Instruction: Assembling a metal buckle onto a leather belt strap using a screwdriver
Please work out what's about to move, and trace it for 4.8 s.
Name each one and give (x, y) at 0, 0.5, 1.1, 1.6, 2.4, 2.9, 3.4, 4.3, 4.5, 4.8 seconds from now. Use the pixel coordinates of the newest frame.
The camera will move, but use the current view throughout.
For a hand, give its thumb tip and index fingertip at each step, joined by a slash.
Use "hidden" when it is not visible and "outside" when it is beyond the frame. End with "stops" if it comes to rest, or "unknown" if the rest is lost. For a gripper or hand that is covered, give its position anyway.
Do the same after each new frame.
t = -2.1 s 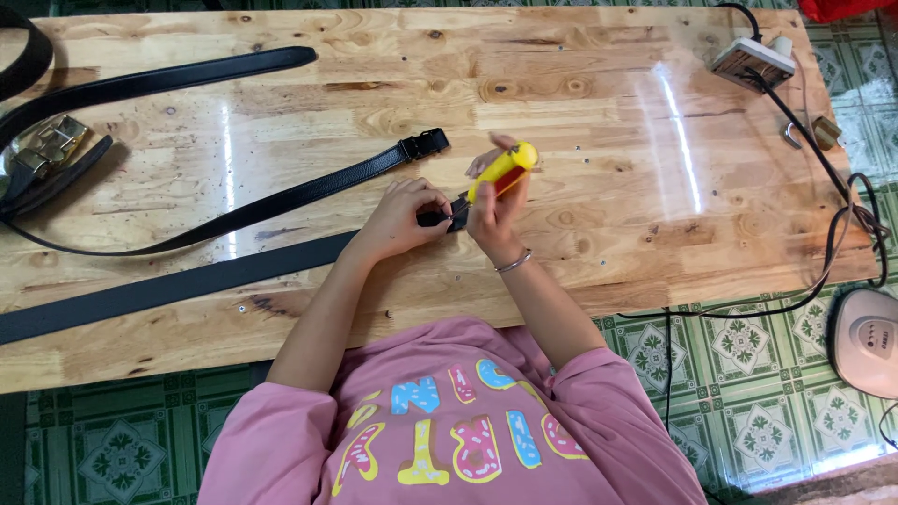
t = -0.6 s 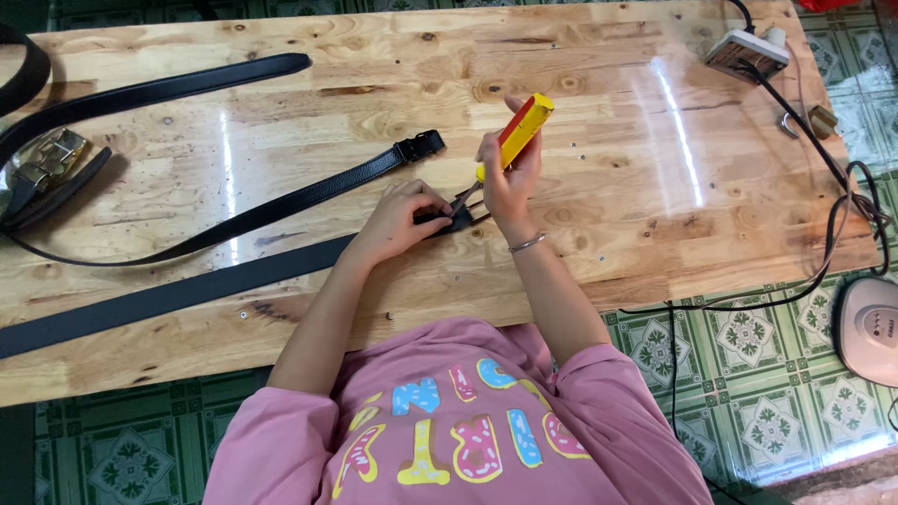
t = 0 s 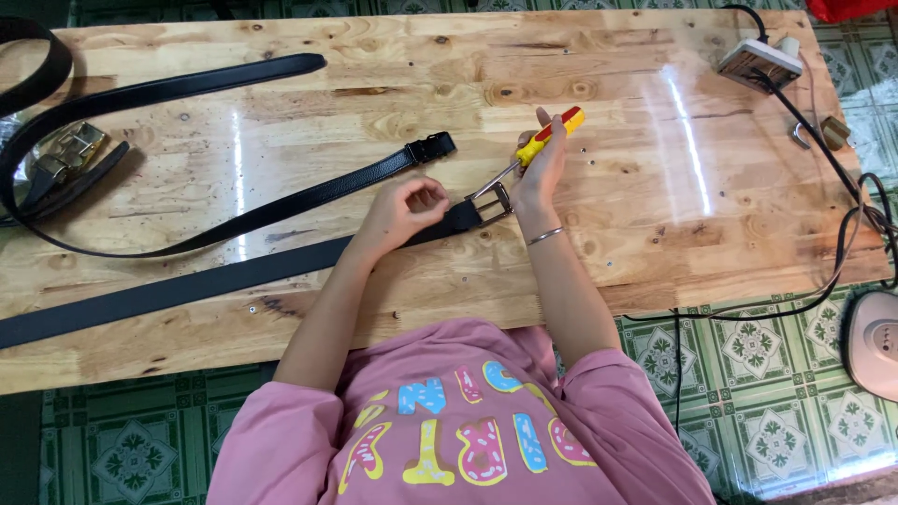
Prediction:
yellow and red screwdriver: (533, 147) (559, 138) stops
metal pin buckle with black leather tab: (485, 205) (485, 205) (485, 205) (485, 205) (485, 205) (478, 205) (479, 171) (459, 165) stops
left hand: (448, 209)/(447, 198) (421, 172)/(424, 164) (422, 168)/(424, 158) (430, 185)/(439, 183) (413, 173)/(421, 165) (463, 243)/(444, 206) (450, 236)/(442, 204) (444, 168)/(443, 164) (438, 171)/(442, 165) (434, 172)/(433, 162)
right hand: (559, 117)/(541, 110) (570, 103)/(559, 98) (539, 138)/(557, 113) (537, 123)/(547, 99) (453, 167)/(449, 159) (467, 236)/(451, 193) (468, 193)/(466, 156) (442, 178)/(440, 139) (443, 185)/(437, 146) (443, 185)/(435, 148)

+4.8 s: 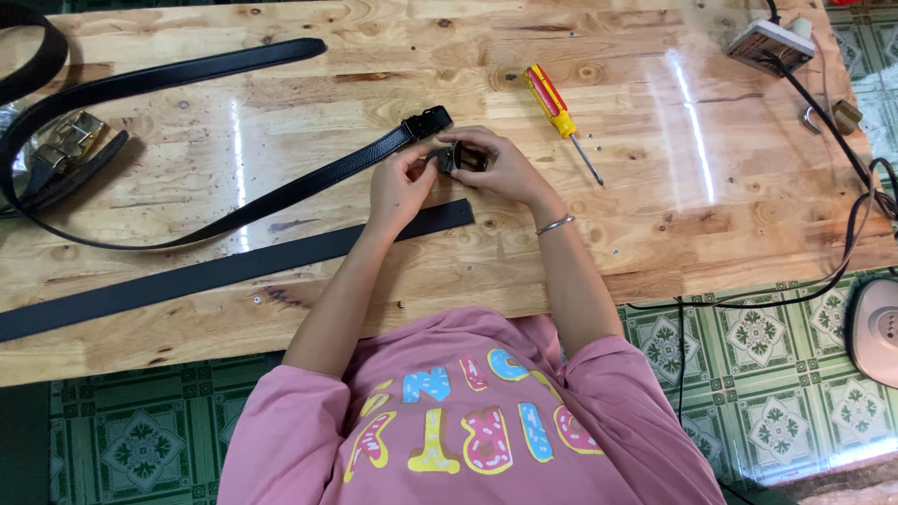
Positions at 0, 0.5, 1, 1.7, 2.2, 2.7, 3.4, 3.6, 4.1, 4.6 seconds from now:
left hand: (438, 161)/(437, 150) (440, 164)/(438, 155) (427, 161)/(434, 144) (411, 149)/(418, 141) (434, 160)/(431, 159) (424, 161)/(426, 152) (434, 167)/(433, 159) stops
right hand: (448, 174)/(439, 136) (454, 175)/(445, 136) (453, 170)/(443, 131) (452, 166)/(454, 131) (454, 166)/(456, 129) (437, 175)/(439, 136) (440, 163)/(434, 154) stops

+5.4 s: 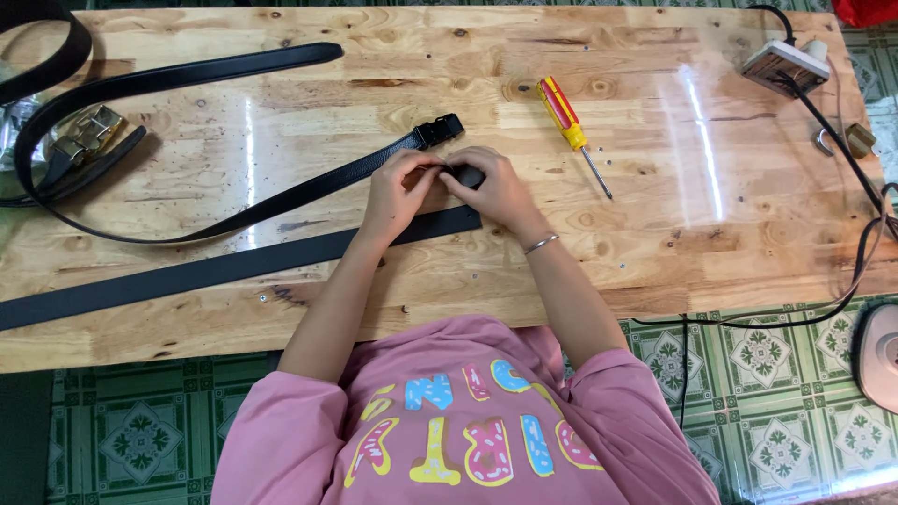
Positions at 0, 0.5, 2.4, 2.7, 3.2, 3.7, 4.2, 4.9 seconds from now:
metal pin buckle with black leather tab: (464, 175) (467, 175) (505, 195) (500, 199) (498, 200) (494, 213) stops
left hand: (438, 170)/(444, 162) (441, 176)/(448, 169) (498, 262)/(494, 222) (475, 234)/(460, 198) (474, 230)/(457, 204) (468, 222)/(456, 196) (467, 221)/(458, 196) (466, 222)/(463, 200)
right hand: (442, 176)/(443, 165) (453, 173)/(445, 152) (480, 189)/(482, 189) (481, 192)/(481, 187) (475, 192)/(477, 188) (471, 200)/(467, 203) (475, 200)/(470, 204) (488, 213)/(468, 192)

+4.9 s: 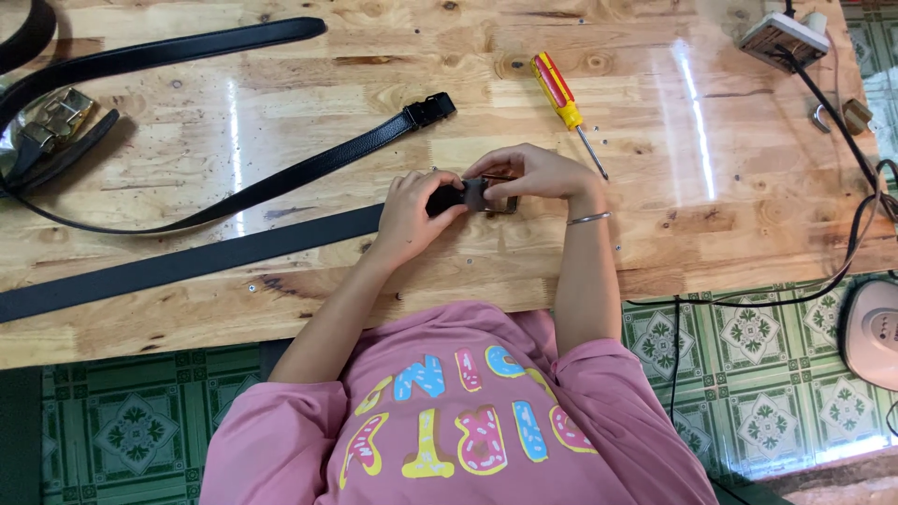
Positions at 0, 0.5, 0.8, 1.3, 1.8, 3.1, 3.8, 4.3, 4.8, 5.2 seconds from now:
matte black leather belt strap: (236, 252) (239, 249) (235, 250) (236, 250) (231, 249) (235, 229) stops
metal pin buckle with black leather tab: (492, 195) (493, 197) (492, 198) (490, 200) (497, 208) (477, 158) stops
left hand: (464, 206)/(460, 184) (455, 204)/(457, 172) (456, 195)/(455, 172) (462, 194)/(454, 188) (459, 202)/(457, 198) (451, 150)/(448, 156) (448, 144)/(450, 154) (449, 148)/(450, 156) (446, 150)/(449, 154) (442, 153)/(447, 156)
right hand: (487, 197)/(466, 175) (475, 198)/(464, 180) (468, 196)/(461, 185) (464, 193)/(460, 191) (437, 168)/(436, 153) (458, 151)/(457, 140) (457, 154)/(456, 144) (460, 157)/(458, 148) (459, 159)/(458, 145) (456, 166)/(457, 145)

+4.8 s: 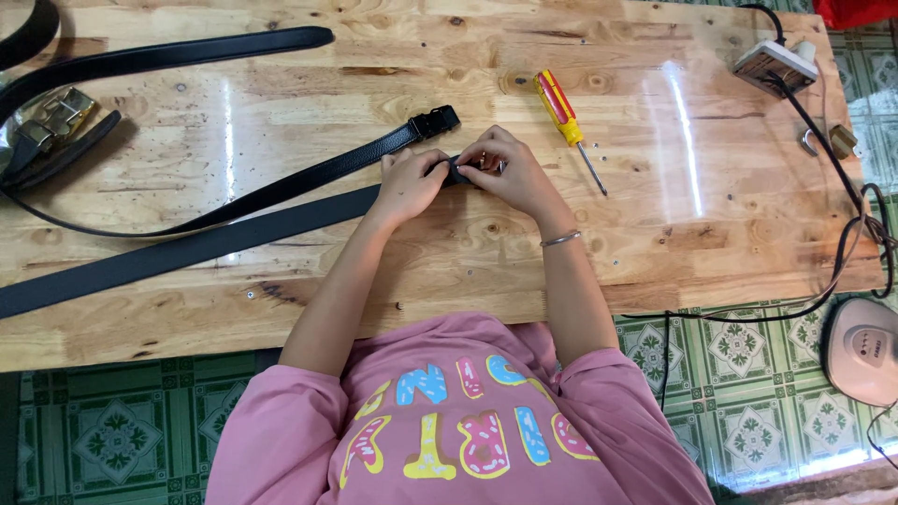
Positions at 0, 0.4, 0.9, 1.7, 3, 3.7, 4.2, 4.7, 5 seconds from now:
yellow and red screwdriver: (570, 130) (570, 130) (570, 130) (570, 130) (570, 130) (567, 129) (558, 113) (535, 127) (522, 128)
right hand: (463, 172)/(463, 159) (460, 179)/(462, 159) (462, 177)/(461, 165) (461, 198)/(465, 151) (457, 179)/(466, 163) (550, 131)/(573, 120) (551, 120)/(566, 98) (518, 138)/(533, 114) (498, 143)/(518, 119)

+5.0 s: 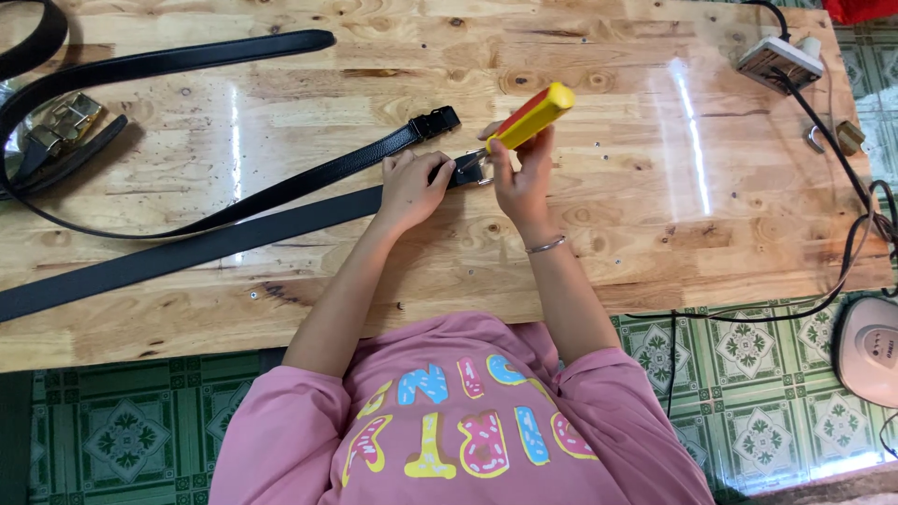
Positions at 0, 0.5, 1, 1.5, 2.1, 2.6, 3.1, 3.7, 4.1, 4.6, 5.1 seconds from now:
yellow and red screwdriver: (519, 125) (528, 142) (528, 139) (498, 128) (488, 122) (488, 105) (486, 105) (483, 111) (501, 115) (482, 100) (485, 113)
left hand: (451, 161)/(452, 172) (451, 160)/(450, 172) (451, 163)/(449, 174) (457, 172)/(449, 168) (455, 170)/(446, 164) (449, 172)/(454, 166) (467, 186)/(454, 164) stops
right hand: (495, 141)/(515, 116) (490, 141)/(570, 99) (525, 131)/(594, 105) (511, 116)/(512, 79) (494, 123)/(496, 63) (492, 87)/(485, 53) (484, 94)/(475, 53) (476, 96)/(465, 41) (492, 90)/(492, 60) (471, 78)/(466, 40) (492, 108)/(470, 45)

